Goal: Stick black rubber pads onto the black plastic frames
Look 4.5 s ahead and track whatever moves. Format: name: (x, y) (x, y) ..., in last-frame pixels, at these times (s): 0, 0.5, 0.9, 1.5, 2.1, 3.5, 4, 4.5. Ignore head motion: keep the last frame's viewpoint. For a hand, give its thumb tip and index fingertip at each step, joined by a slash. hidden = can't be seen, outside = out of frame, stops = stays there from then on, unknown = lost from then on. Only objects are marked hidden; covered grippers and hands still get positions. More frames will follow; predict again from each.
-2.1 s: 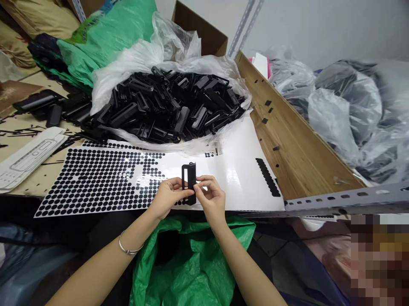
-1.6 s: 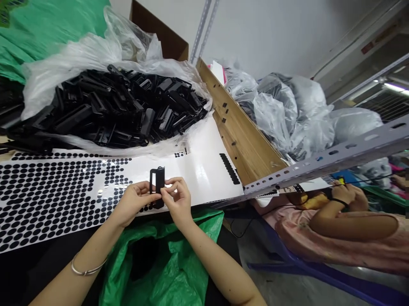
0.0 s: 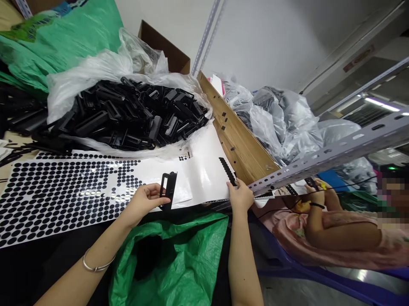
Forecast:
black plastic frame: (167, 190) (170, 192) (171, 193) (169, 191) (172, 198) (172, 194) (173, 194) (168, 192)
black rubber pad: hidden hidden (234, 184) (239, 176) (240, 176) (183, 187) (181, 185) (184, 183)
left hand: (172, 201)/(168, 195) (174, 205)/(169, 199) (175, 204)/(170, 199) (174, 200)/(168, 196) (173, 202)/(177, 187) (174, 198)/(178, 182) (176, 196)/(176, 178) (174, 197)/(174, 182)
right hand: (230, 182)/(235, 178) (223, 180)/(232, 174) (225, 181)/(228, 175) (244, 176)/(243, 171) (245, 171)/(239, 183) (189, 187)/(185, 186) (180, 183)/(182, 188) (189, 180)/(188, 184)

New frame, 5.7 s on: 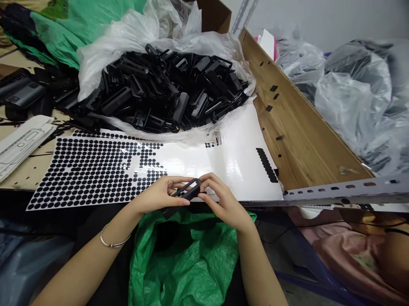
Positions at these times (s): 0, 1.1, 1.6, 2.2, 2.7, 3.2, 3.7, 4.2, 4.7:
left hand: (192, 204)/(198, 178) (192, 202)/(198, 179) (192, 202)/(198, 178) (193, 201)/(198, 178) (191, 193)/(194, 174) (192, 187)/(193, 174) (194, 189)/(195, 176) (192, 189)/(193, 177) (190, 183)/(191, 174)
right hand: (200, 192)/(201, 195) (199, 192)/(200, 196) (197, 192)/(198, 195) (196, 191)/(198, 193) (195, 186)/(200, 184) (194, 185)/(201, 168) (205, 182)/(196, 169) (199, 180)/(190, 170) (194, 179)/(187, 168)

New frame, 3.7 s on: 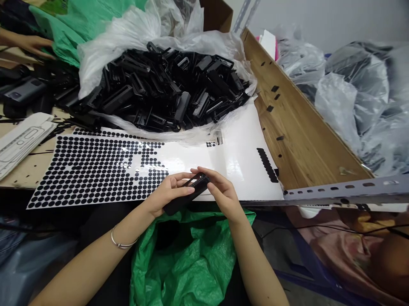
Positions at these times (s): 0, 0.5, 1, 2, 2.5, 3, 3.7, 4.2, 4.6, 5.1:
black plastic frame: (187, 192) (187, 189) (184, 189) (185, 192) (179, 198) (178, 200) (185, 179) (185, 180) (186, 188) (188, 190)
left hand: (196, 189)/(197, 176) (195, 189)/(195, 176) (192, 183)/(193, 173) (192, 179)/(195, 174) (189, 176)/(197, 178) (185, 179)/(194, 181) (185, 173)/(184, 169) (183, 173)/(180, 168) (192, 178)/(189, 171) (195, 186)/(191, 173)
right hand: (208, 182)/(198, 169) (202, 180)/(192, 170) (196, 179)/(190, 167) (188, 196)/(197, 163) (187, 203)/(191, 192) (184, 205)/(188, 203) (188, 178)/(188, 165) (184, 178)/(187, 156) (195, 172)/(188, 155) (193, 175)/(190, 154)

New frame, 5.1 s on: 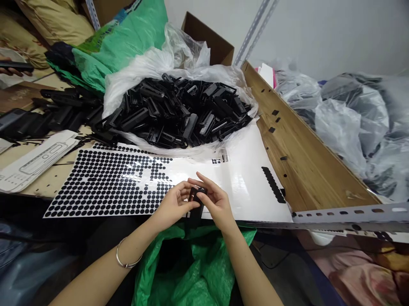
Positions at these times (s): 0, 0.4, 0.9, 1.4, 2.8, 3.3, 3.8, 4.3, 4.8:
black plastic frame: (195, 207) (187, 283) hidden hidden hidden hidden hidden hidden hidden
black plastic frame: hidden hidden (172, 141) (187, 180) (186, 189) (183, 185) (181, 187) (193, 201) (191, 206)
left hand: (201, 203)/(198, 190) (183, 288)/(200, 281) (191, 254)/(197, 238) (180, 187)/(177, 175) (188, 184)/(184, 180) (185, 182)/(180, 177) (184, 184)/(178, 180) (191, 205)/(181, 201) (192, 212)/(184, 208)
right hand: (200, 192)/(198, 172) (212, 173)/(202, 170) (171, 152)/(163, 150) (192, 171)/(187, 161) (194, 189)/(193, 193) (192, 186)/(191, 190) (188, 186)/(193, 191) (206, 191)/(200, 180) (278, 197)/(277, 190)

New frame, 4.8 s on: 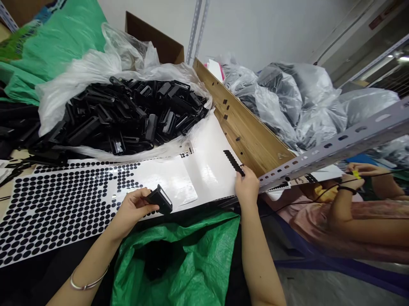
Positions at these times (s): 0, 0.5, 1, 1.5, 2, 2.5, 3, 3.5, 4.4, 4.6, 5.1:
black plastic frame: (159, 201) (154, 199) (153, 200) (152, 198) (154, 187) (141, 178) (143, 179) (143, 181) stops
black rubber pad: hidden (236, 176) (235, 175) (244, 168) (179, 173) (156, 181) stops
left hand: (161, 205)/(153, 204) (156, 202)/(149, 200) (155, 200)/(146, 199) (153, 196)/(152, 191) (143, 177)/(147, 174) (145, 179)/(141, 170) (148, 185)/(144, 176) (149, 186)/(143, 176) (150, 186)/(144, 177) (150, 187)/(144, 178) (152, 190)/(143, 180)
right hand: (237, 171)/(236, 165) (229, 173)/(227, 168) (229, 172)/(227, 167) (247, 166)/(247, 157) (180, 178)/(181, 168) (159, 181)/(160, 180) (162, 179)/(161, 179) (162, 179)/(161, 179) (161, 180)/(160, 181) stops

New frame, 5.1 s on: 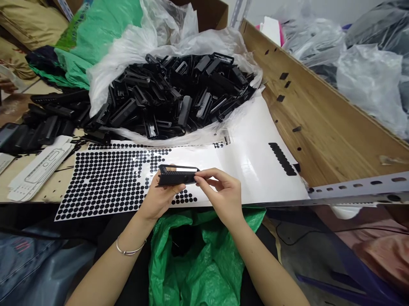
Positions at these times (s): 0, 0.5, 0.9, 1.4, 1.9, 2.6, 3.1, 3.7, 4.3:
black plastic frame: (178, 175) (181, 180) (179, 176) (174, 174) (176, 177) (192, 257) hidden hidden hidden
black plastic frame: (151, 127) (151, 127) (151, 127) (151, 127) (151, 127) (151, 127) (151, 127) (190, 149) (187, 179)
left hand: (186, 184)/(176, 171) (188, 187)/(179, 175) (177, 179)/(174, 167) (173, 179)/(170, 164) (177, 185)/(173, 172) (182, 259)/(193, 255) (182, 240)/(184, 221) (195, 297)/(220, 251) (193, 184)/(193, 180)
right hand: (196, 176)/(195, 176) (195, 178)/(199, 178) (208, 178)/(207, 163) (189, 188)/(187, 167) (193, 188)/(192, 173) (184, 154)/(179, 152) (153, 147)/(153, 132) (204, 148)/(203, 155) (201, 185)/(203, 167)

